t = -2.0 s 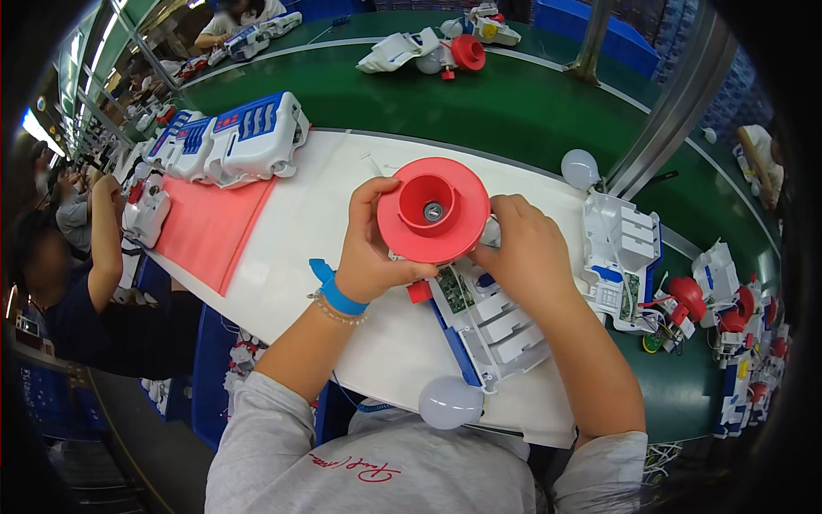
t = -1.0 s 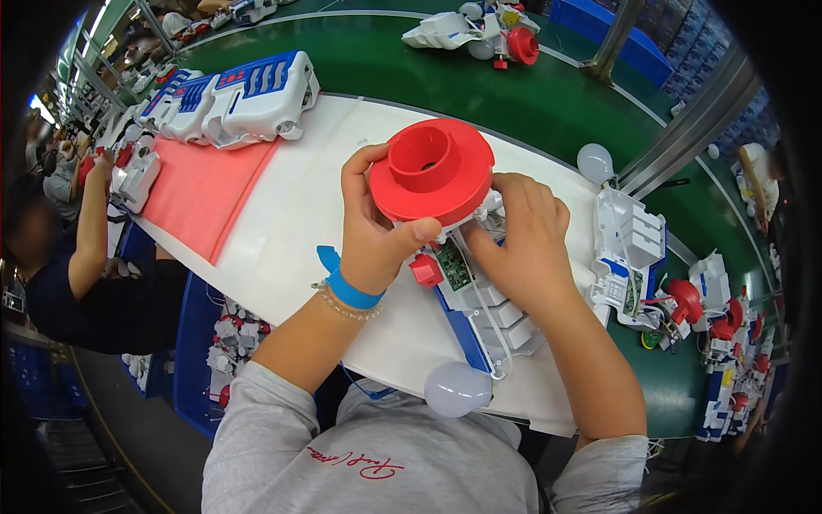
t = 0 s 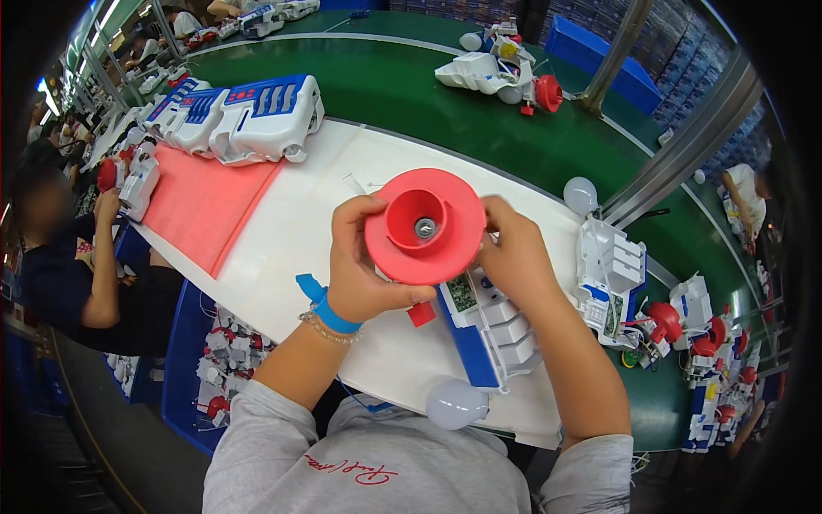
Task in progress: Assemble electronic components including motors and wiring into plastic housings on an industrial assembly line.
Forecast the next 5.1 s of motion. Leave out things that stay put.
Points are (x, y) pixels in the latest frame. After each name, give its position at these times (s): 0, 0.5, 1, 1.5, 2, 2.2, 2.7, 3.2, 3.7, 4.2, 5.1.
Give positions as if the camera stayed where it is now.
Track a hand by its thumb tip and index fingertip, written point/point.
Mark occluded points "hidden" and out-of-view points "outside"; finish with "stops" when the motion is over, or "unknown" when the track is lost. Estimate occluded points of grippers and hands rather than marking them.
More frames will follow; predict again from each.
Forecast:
white motor gearbox with red disc: (425, 230) (393, 223) (415, 251) (458, 237) (362, 252) (339, 248) (329, 245) (326, 233) (321, 233) (333, 241) (293, 274)
white and blue housing with circuit board: (488, 328) (471, 339) (408, 317) stops
white housing with wired red motor and bulb: (495, 76) (495, 76) (495, 76) (495, 76) (495, 76) (552, 93) (539, 112) (497, 171) (525, 237) (524, 222) (524, 222)
left hand: (433, 300)/(376, 197) (342, 256)/(355, 176) (363, 232)/(406, 177) (396, 243)/(401, 192) (342, 305)/(339, 211) (322, 298)/(323, 217) (295, 278)/(311, 230) (293, 265)/(303, 220) (281, 263)/(293, 220) (291, 281)/(298, 218) (288, 298)/(294, 253)
right hand: (482, 231)/(473, 216) (460, 268)/(441, 249) (448, 297)/(459, 196) (437, 288)/(500, 229) (448, 264)/(425, 204) (528, 120)/(540, 91) (559, 146)/(555, 143) (528, 238)/(524, 227) (552, 305)/(549, 287) (404, 244)/(402, 235) (322, 270)/(325, 267)

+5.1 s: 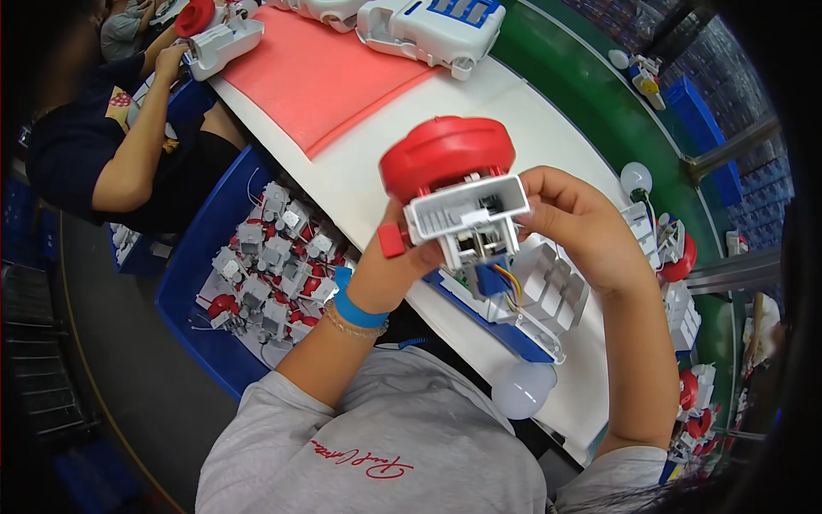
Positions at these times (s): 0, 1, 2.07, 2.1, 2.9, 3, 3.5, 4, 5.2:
white motor gearbox with red disc: (459, 193) (423, 231) (486, 207) (493, 211) (497, 259) (494, 248) (491, 249) (502, 245) (468, 165)
left hand: (446, 220)/(447, 169) (435, 262)/(393, 171) (462, 256)/(424, 154) (462, 258)/(427, 151) (480, 262)/(475, 224) (471, 254)/(470, 222) (453, 230)/(465, 218) (448, 227)/(460, 224) (447, 218)/(436, 159)
right hand: (519, 208)/(508, 204) (547, 226)/(509, 233) (475, 267)/(507, 147) (480, 265)/(514, 145) (505, 301)/(545, 226) (501, 308)/(547, 217) (501, 321)/(534, 224) (521, 316)/(540, 207) (497, 251)/(508, 202)

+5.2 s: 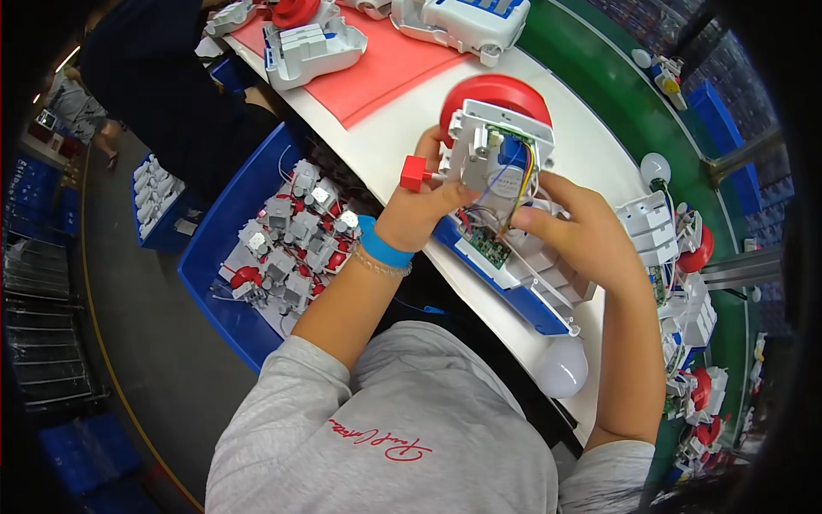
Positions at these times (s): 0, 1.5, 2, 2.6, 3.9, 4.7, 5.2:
white motor gearbox with red disc: (495, 139) (491, 150) (467, 148) (464, 174) (459, 184) (488, 201) (488, 194)
left hand: (474, 185)/(465, 134) (495, 204)/(439, 134) (481, 199)/(421, 141) (473, 259)/(399, 155) (472, 285)/(375, 172) (474, 309)/(416, 197) (475, 316)/(434, 202)
right hand: (521, 215)/(532, 175) (513, 230)/(512, 207) (499, 221)/(508, 196) (503, 242)/(493, 201) (495, 259)/(505, 214) (510, 279)/(506, 241) (505, 270)/(516, 215)

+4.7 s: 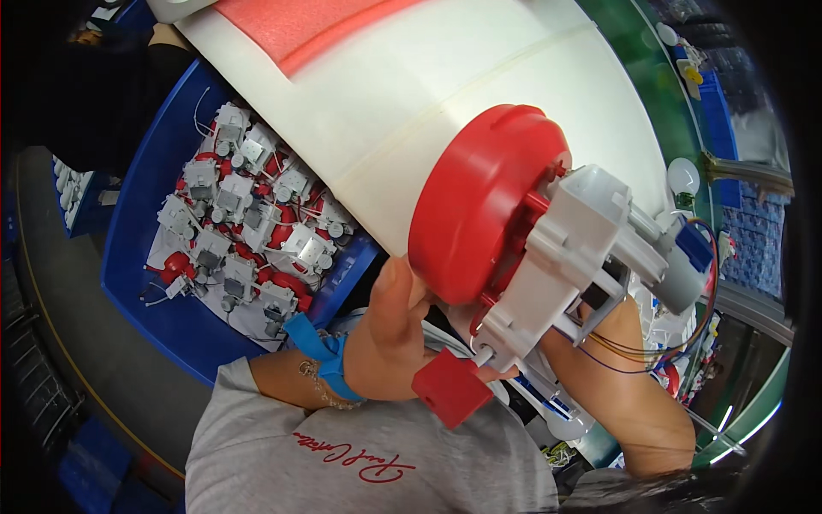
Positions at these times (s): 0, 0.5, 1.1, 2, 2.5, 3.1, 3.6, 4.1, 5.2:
white motor gearbox with red disc: (539, 238) (537, 222) (524, 180) (526, 187) (508, 234) (506, 245) (500, 226) (505, 202) (507, 189)
white and blue housing with circuit board: (539, 383) (539, 383) (528, 352) (532, 345) (544, 378) (536, 370) (529, 364) (536, 361) (542, 354)
left hand: (497, 377)/(422, 221) (493, 377)/(462, 244) (501, 360)/(482, 239) (498, 368)/(486, 260) (489, 361)/(502, 286) (479, 356)/(486, 302) (489, 375)/(489, 292) (488, 367)/(478, 277) (485, 358)/(475, 263)
right hand: (534, 322)/(536, 272) (533, 315)/(558, 243) (543, 299)/(561, 246) (543, 303)/(560, 242) (528, 335)/(551, 249) (531, 335)/(559, 226) (530, 318)/(554, 218) (534, 316)/(542, 299) (547, 308)/(548, 297)

